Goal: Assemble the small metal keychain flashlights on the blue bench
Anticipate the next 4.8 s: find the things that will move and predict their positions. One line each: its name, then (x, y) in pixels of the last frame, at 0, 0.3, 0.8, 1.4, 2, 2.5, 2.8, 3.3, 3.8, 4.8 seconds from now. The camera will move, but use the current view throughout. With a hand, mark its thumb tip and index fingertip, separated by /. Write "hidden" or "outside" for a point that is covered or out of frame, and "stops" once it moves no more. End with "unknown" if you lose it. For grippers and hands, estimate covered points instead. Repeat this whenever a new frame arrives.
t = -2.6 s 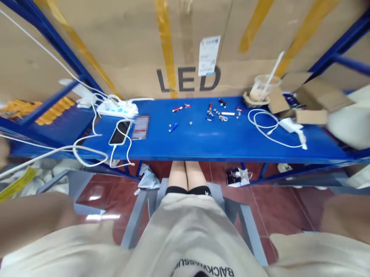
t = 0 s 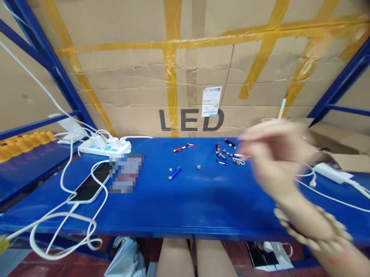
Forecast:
blue flashlight body: (175, 173) (179, 168) (185, 160) (185, 155) (192, 163) (195, 170) (194, 165) (192, 165) (195, 169) (194, 168)

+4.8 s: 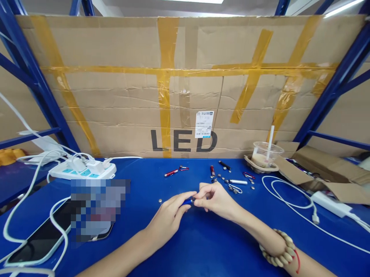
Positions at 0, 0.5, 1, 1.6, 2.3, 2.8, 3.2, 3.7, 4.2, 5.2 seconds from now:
blue flashlight body: (187, 202) (187, 200) (185, 196) (184, 194) (177, 192) (177, 194) (177, 195) (180, 198) (178, 197) (185, 194)
small stack of button batteries: (193, 200) hidden hidden (191, 192) (183, 185) (180, 186) (180, 188) (183, 191) (181, 188) hidden
blue carabiner with end cap: (216, 182) (216, 182) hidden hidden (219, 189) (191, 200) (189, 200) (191, 204) (189, 195) (191, 192)
left hand: (187, 204)/(196, 194) (187, 202)/(196, 196) (185, 196)/(193, 194) (186, 196)/(192, 191) (187, 192)/(185, 185) (188, 193)/(181, 197) (188, 193)/(180, 200) (191, 197)/(182, 205) (191, 194)/(182, 201) (187, 193)/(190, 201)
right hand: (192, 205)/(196, 203) (188, 204)/(193, 202) (191, 196)/(191, 196) (192, 194)/(191, 194) (223, 192)/(219, 189) (197, 201)/(193, 202) (191, 204)/(185, 197) (191, 207)/(188, 208) (192, 198)/(189, 203) (196, 191)/(186, 185)

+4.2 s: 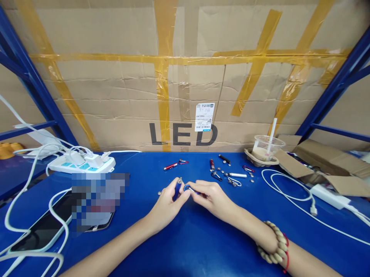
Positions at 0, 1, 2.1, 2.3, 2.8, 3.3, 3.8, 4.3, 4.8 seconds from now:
blue flashlight body: (177, 189) (183, 186) (187, 186) (189, 186) (188, 188) (194, 187) (194, 191) stops
left hand: (190, 186)/(181, 194) (185, 185)/(188, 193) (185, 186)/(187, 186) (184, 185)/(186, 185) (188, 189)/(188, 189) (171, 175)/(176, 177) (172, 176)/(178, 179) (171, 175)/(178, 180) (155, 169)/(161, 171)
right hand: (190, 191)/(188, 195) (195, 183)/(185, 178) (192, 180)/(184, 178) (197, 176)/(188, 175) (189, 186)/(181, 188) (188, 187)/(187, 195) (185, 193)/(187, 200) (185, 192)/(186, 200) (185, 192)/(184, 198)

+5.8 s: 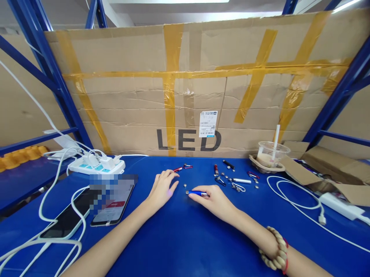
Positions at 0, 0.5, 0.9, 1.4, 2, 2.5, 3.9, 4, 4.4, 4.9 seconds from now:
left hand: (178, 181)/(181, 178) (181, 185)/(183, 178) (181, 178)/(192, 180) (177, 175)/(189, 182) (175, 175)/(185, 184) stops

